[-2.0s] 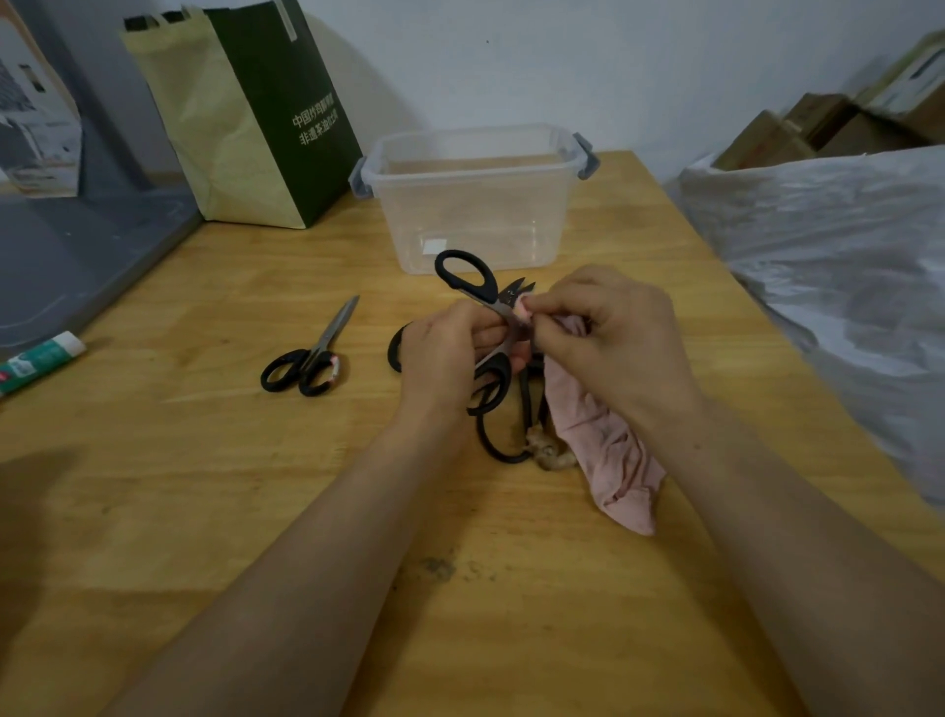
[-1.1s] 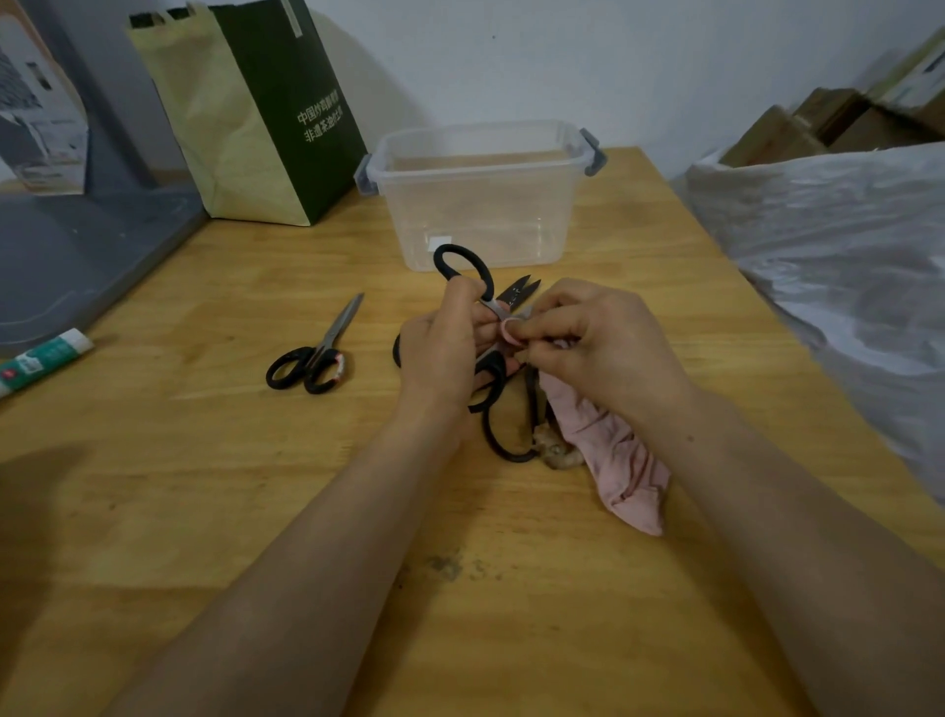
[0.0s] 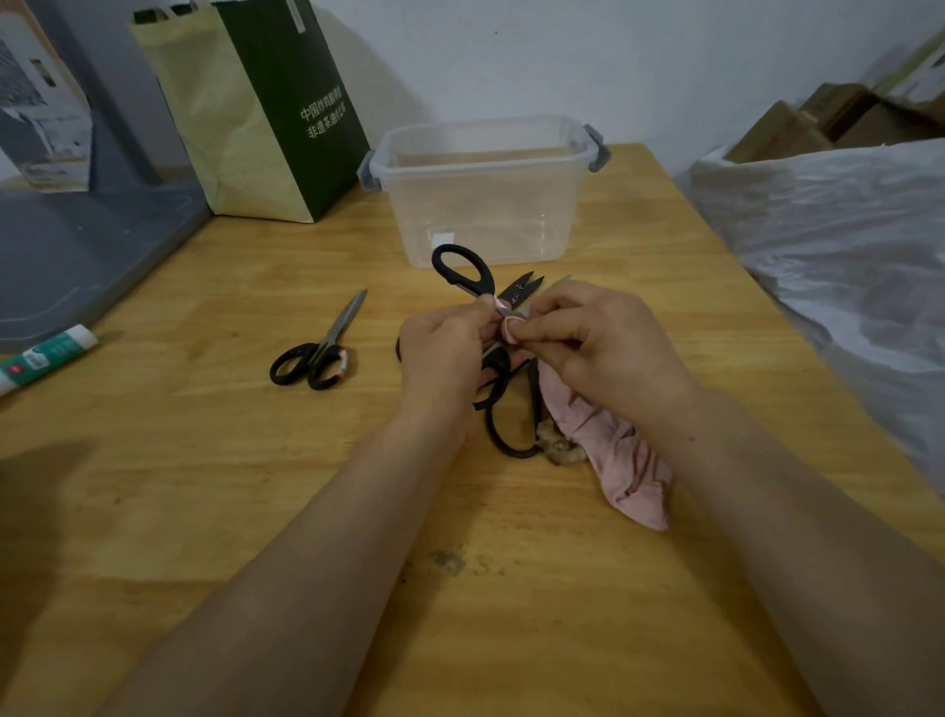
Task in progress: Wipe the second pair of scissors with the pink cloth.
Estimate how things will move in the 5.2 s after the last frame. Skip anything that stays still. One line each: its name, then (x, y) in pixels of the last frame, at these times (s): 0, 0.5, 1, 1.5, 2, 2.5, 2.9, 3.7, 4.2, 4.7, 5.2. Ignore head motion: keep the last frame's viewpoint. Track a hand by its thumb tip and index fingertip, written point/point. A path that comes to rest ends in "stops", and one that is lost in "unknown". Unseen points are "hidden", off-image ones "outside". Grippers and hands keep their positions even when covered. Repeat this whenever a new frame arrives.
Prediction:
black-handled steel scissors: (502, 321) (503, 320) (511, 317) (513, 314) (520, 316) (512, 310) (527, 323) (517, 287) (522, 269) (524, 288) (526, 297)
pink cloth: (608, 442) (599, 431) (604, 421) (604, 424) (607, 417) (598, 411) (604, 410) (594, 366) (590, 381) (603, 343) (577, 383)
left hand: (495, 297)/(521, 311) (478, 265)/(521, 310) (471, 259)/(512, 302) (503, 283)/(522, 309) (511, 279)/(532, 311) (492, 276)/(521, 311) (511, 284)/(541, 317) (489, 316)/(513, 280) (492, 285)/(501, 292) (511, 304)/(520, 307) (503, 303)/(525, 316)
right hand: (516, 333)/(508, 326) (526, 342)/(502, 305) (530, 314)/(533, 302) (533, 326)/(535, 314) (539, 311)/(549, 295) (538, 300)/(540, 284) (551, 289)/(557, 274) (587, 233)/(570, 281) (571, 293)/(576, 300) (602, 284)/(585, 235) (524, 304)/(524, 292)

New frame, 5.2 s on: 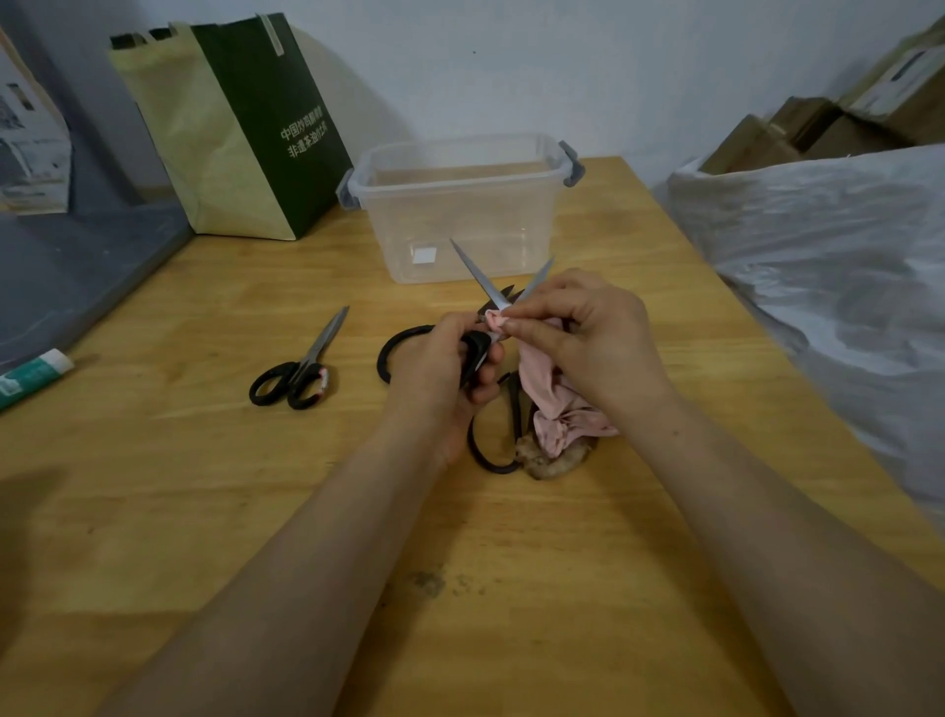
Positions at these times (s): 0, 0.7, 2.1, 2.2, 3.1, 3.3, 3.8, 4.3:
pink cloth: (555, 396) (551, 403) (553, 405) (577, 387) (570, 393) (568, 394) (563, 398) (551, 409)
left hand: (480, 319)/(502, 331) (465, 320)/(494, 335) (472, 318)/(502, 333) (464, 316)/(491, 331) (485, 298)/(490, 327) (486, 297)/(496, 330) (478, 293)/(492, 330) (469, 295)/(485, 335)
right hand: (500, 320)/(501, 308) (499, 317)/(496, 316) (510, 305)/(517, 311) (550, 275)/(554, 284) (512, 319)/(521, 309) (512, 329)/(522, 309) (519, 292)/(527, 276) (502, 337)/(489, 308)

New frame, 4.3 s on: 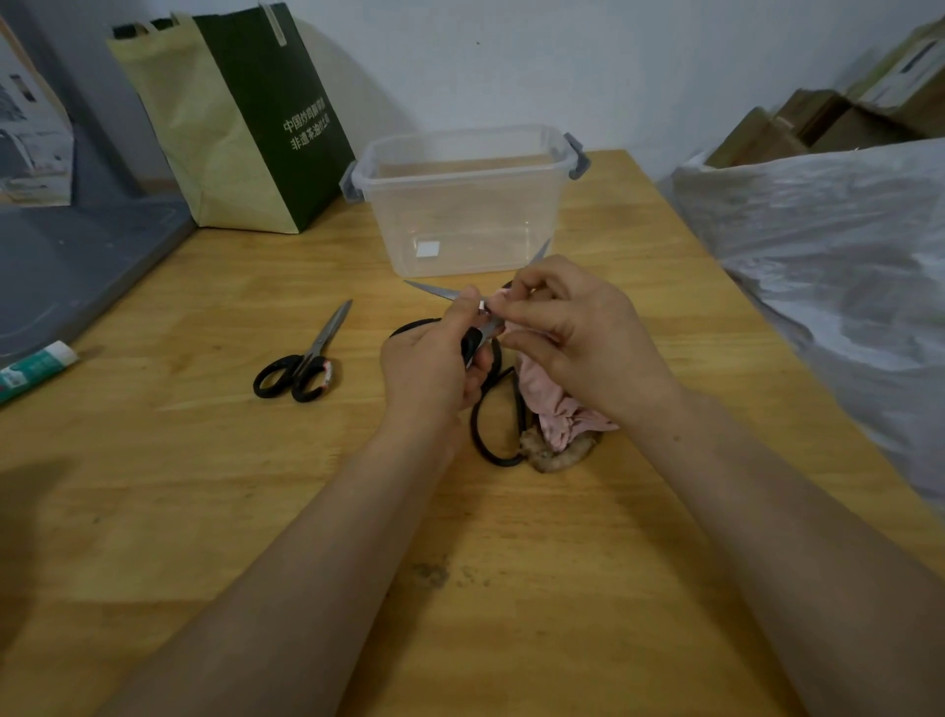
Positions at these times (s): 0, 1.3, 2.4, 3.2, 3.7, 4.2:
black-handled steel scissors: (495, 310) (492, 311) (499, 303) (492, 276) (473, 280) (492, 303)
pink cloth: (557, 402) (548, 399) (553, 401) (592, 383) (577, 385) (668, 294)
left hand: (475, 287)/(490, 328) (481, 295)/(502, 332) (478, 290)/(483, 320) (469, 302)/(488, 296) (465, 289)/(469, 282) (494, 313)/(493, 302)
right hand: (508, 330)/(495, 301) (493, 318)/(487, 309) (507, 314)/(510, 312) (562, 325)/(566, 308) (542, 332)/(545, 313) (712, 190)/(729, 166)

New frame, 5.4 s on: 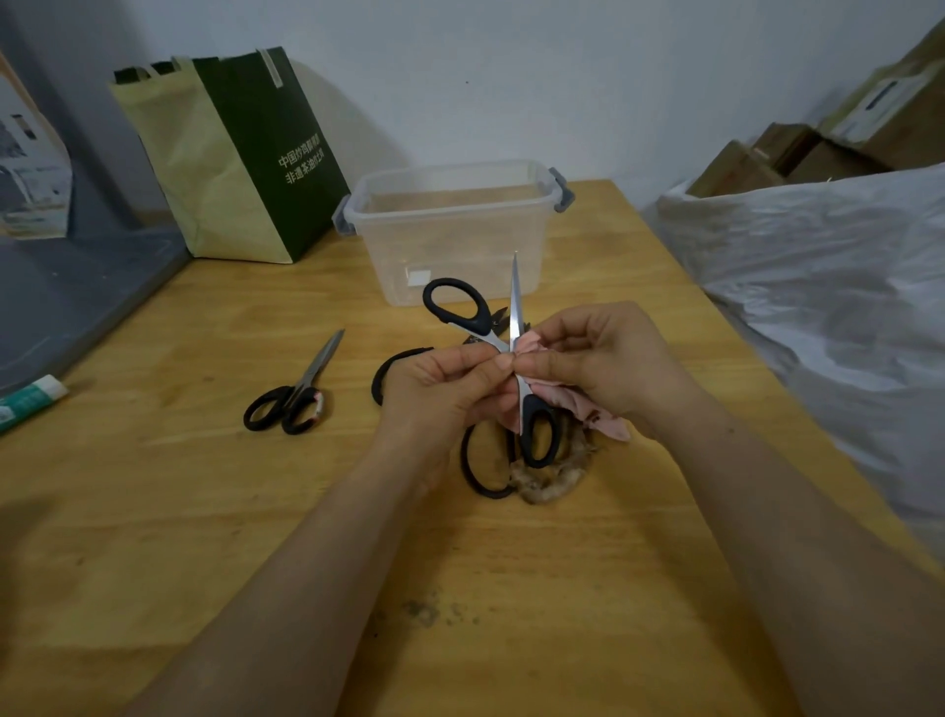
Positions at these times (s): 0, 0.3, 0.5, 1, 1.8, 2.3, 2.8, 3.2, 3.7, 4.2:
black-handled steel scissors: (511, 353) (506, 348) (510, 349) (502, 352) (457, 334) (511, 357) (519, 366) (516, 369) (520, 367) (533, 384)
pink cloth: (565, 398) (558, 389) (543, 375) (562, 399) (584, 366) (577, 391) (585, 362) (557, 369) (557, 366) (601, 342)
left hand: (506, 365)/(514, 362) (507, 356)/(516, 357) (507, 357)/(516, 356) (503, 355)/(505, 360) (451, 334)/(455, 334) (504, 360)/(509, 356) (508, 367)/(515, 371) (511, 368)/(514, 367) (515, 367)/(526, 366) (525, 379)/(528, 387)
right hand: (511, 370)/(516, 350) (506, 347)/(511, 349) (505, 324)/(524, 363) (509, 351)/(506, 356) (579, 290)/(566, 308) (566, 302)/(544, 324) (568, 300)/(569, 332) (540, 375)/(520, 348) (533, 341)/(516, 340) (598, 291)/(582, 292)

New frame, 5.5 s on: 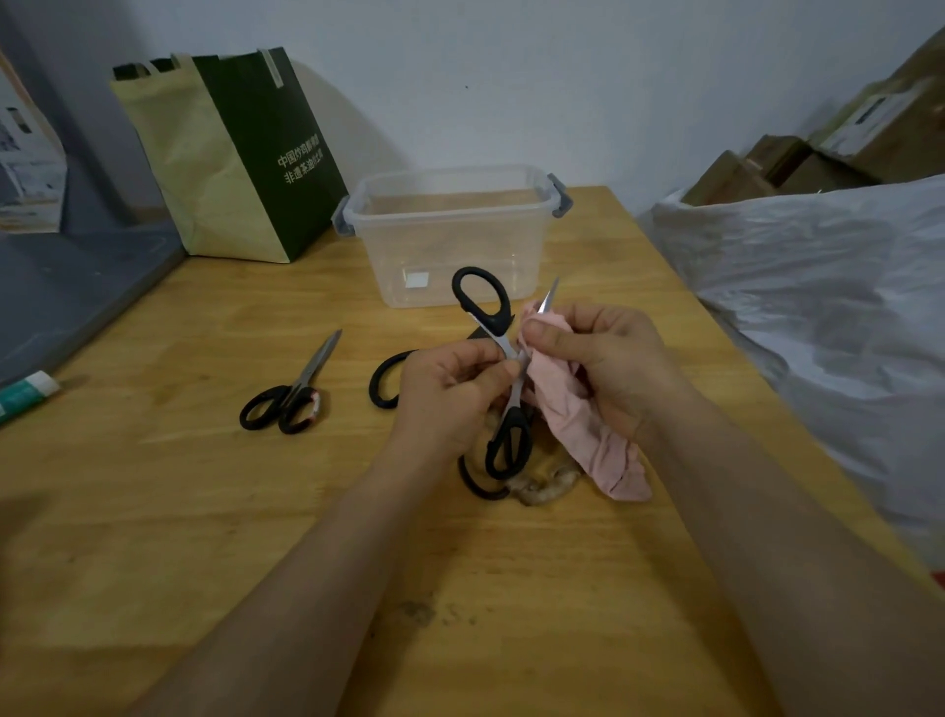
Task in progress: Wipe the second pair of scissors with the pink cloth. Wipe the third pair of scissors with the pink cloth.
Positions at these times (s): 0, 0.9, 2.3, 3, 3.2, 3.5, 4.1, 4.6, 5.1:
black-handled steel scissors: (520, 364) (453, 315) (287, 369) (299, 383) stops
pink cloth: (579, 409) (579, 421) (576, 407) (638, 371) (623, 387) (615, 442) (616, 444) (629, 424) (632, 414)
iron scissors with wrapped handle: (520, 439) (520, 439) (520, 439) (520, 439) (547, 417) (545, 418) (546, 405) (538, 321) (555, 272)
left hand: (512, 367)/(526, 369) (450, 323)/(458, 328) (260, 352)/(272, 366) (503, 379)/(470, 380) (559, 442)/(503, 431) (539, 440)/(505, 417) (466, 401)/(479, 397) (496, 326)/(497, 327) (394, 305)/(444, 266)
right hand: (524, 333)/(520, 327) (505, 376)/(508, 383) (529, 325)/(531, 342) (642, 261)/(644, 268) (600, 300)/(594, 302) (548, 442)/(572, 420) (550, 390)/(575, 399) (556, 323)/(581, 340) (571, 302)/(581, 318)

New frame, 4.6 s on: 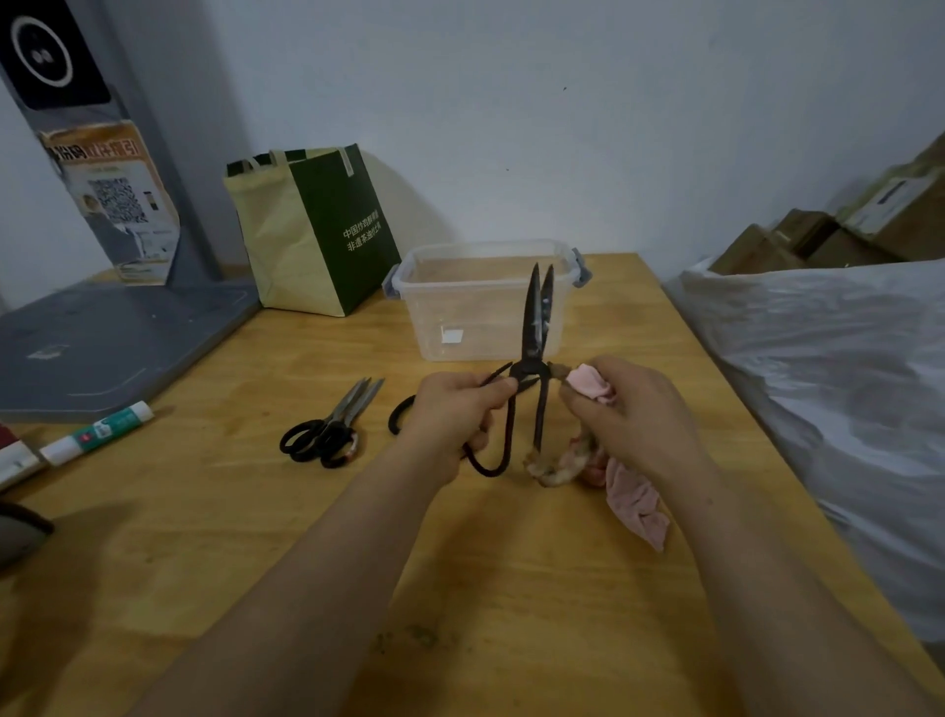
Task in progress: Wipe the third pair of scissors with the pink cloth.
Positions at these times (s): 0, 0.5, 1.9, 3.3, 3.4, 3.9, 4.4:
pink cloth: (628, 480) (631, 472) (572, 447) (543, 432) (543, 431) (536, 424) (551, 440)
iron scissors with wrapped handle: (530, 387) (543, 351) (504, 409) (512, 423) (513, 424) (506, 414) (501, 409)
left hand: (512, 384)/(514, 385) (423, 365)/(469, 331) (506, 419)/(509, 401) (514, 426)/(515, 401) (514, 427)/(513, 400) (506, 417)/(516, 402) (505, 419)/(515, 405)
right hand: (565, 385)/(585, 401) (578, 367)/(587, 381) (534, 396)/(522, 379) (519, 394)/(514, 388) (523, 386)/(520, 377) (520, 399)/(513, 374) (519, 392)/(511, 373)

